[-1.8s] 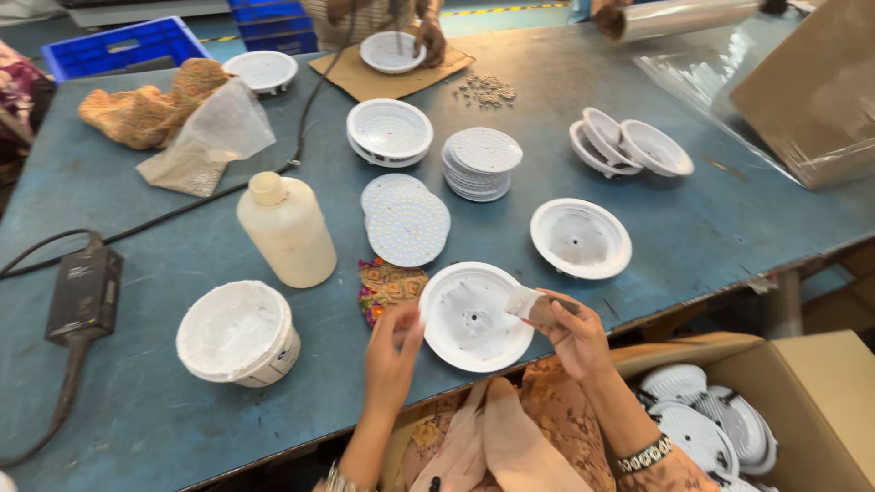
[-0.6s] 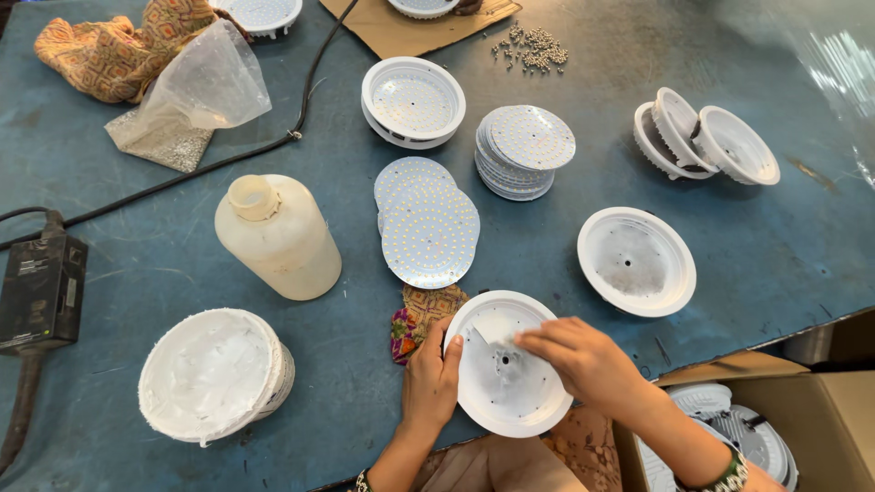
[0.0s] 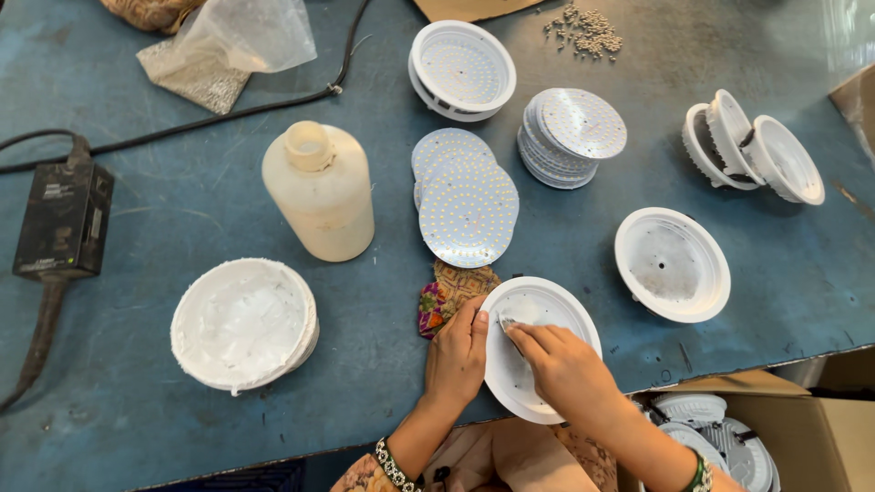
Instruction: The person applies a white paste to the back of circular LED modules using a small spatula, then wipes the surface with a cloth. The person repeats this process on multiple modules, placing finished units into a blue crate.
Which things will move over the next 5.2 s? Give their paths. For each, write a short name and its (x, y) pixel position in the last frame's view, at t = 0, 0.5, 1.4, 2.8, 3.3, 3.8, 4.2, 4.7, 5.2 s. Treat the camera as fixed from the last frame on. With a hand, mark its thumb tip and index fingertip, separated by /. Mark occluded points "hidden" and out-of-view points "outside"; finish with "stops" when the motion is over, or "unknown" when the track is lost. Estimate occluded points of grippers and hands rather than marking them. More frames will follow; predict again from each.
small spatula: (507, 327) (515, 373) (234, 339) (281, 306) (355, 284) (593, 332) (547, 321) (553, 378) (546, 343)
round white lamp housing: (536, 347) (534, 349) (540, 370) (548, 347) (549, 353) (542, 356) (542, 349) stops
left hand: (481, 311)/(487, 301) (476, 311)/(484, 301) (493, 325)/(488, 329) (505, 337)/(502, 317) (499, 333)/(493, 316) (499, 319)/(496, 298) (495, 311)/(497, 293) stops
right hand: (542, 364)/(512, 329) (545, 415)/(510, 386) (294, 329)/(243, 335) (291, 308)/(275, 301) (378, 278)/(362, 269) (595, 339)/(583, 319) (591, 339)/(559, 325) (593, 406)/(567, 374) (589, 355)/(558, 338)

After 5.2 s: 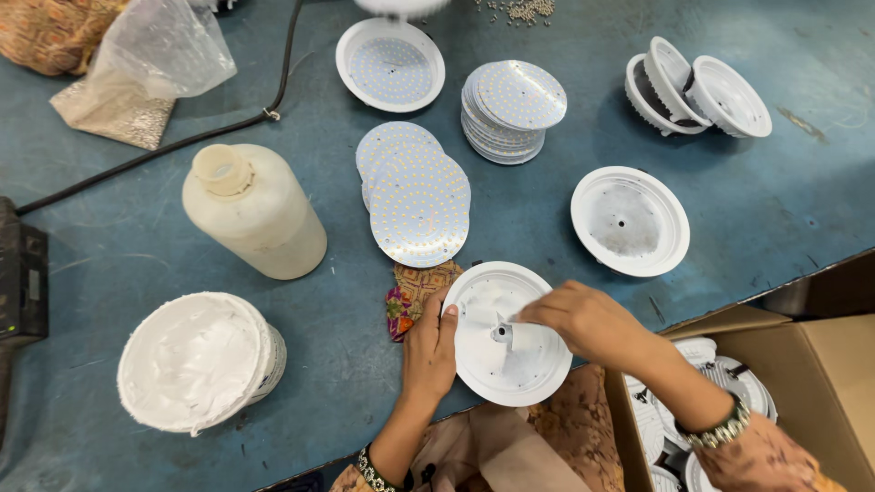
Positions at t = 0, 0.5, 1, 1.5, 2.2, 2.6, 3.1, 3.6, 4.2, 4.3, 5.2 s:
small spatula: (511, 325) (501, 339) (543, 327) (534, 318) (528, 309) (511, 329) (475, 342) (498, 326) (518, 383) (534, 342) (590, 316)
round white lamp housing: (505, 333) (502, 333) (495, 314) (512, 324) (509, 331) (510, 332) (504, 327) (507, 331) (510, 329) (510, 329) (529, 328)
circular LED board: (420, 210) (420, 210) (420, 210) (420, 210) (420, 210) (420, 210) (420, 210) (420, 210) (420, 210) (420, 210) (418, 190)
small colourful patterned cloth: (416, 294) (416, 294) (393, 303) (401, 317) stops
left hand: (448, 305)/(453, 290) (448, 306)/(451, 289) (448, 313)/(436, 292) (460, 326)/(437, 288) (459, 331)/(438, 297) (460, 331)/(437, 298) (449, 327)/(436, 297) (447, 324)/(437, 296) (447, 323)/(437, 295) (447, 321)/(437, 294) (454, 241)/(415, 161)
right hand: (556, 329)/(522, 318) (551, 372)/(520, 344) (575, 347)/(550, 323) (570, 352)/(541, 318) (561, 333)/(536, 305) (549, 354)/(525, 329) (504, 372)/(475, 345) (543, 344)/(508, 323) (560, 394)/(529, 368) (575, 365)/(551, 339) (607, 318)/(595, 302)

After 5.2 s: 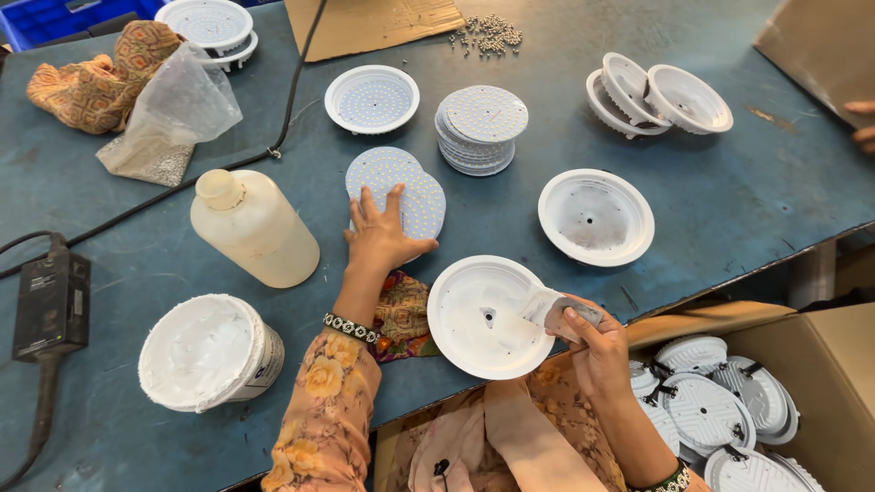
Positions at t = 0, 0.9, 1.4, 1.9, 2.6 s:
small spatula: (558, 312) (449, 344) (437, 354) (451, 362) (461, 361)
circular LED board: (399, 208) (416, 334) (405, 321) (427, 330) (425, 324)
left hand: (434, 251)/(398, 184) (367, 361)/(400, 262) (385, 349)/(372, 266) (413, 365)/(407, 273) (410, 360)/(398, 271)
right hand: (572, 312)/(563, 299) (479, 370)/(464, 347) (472, 406)/(460, 379) (494, 384)/(472, 364) (502, 379)/(484, 360)

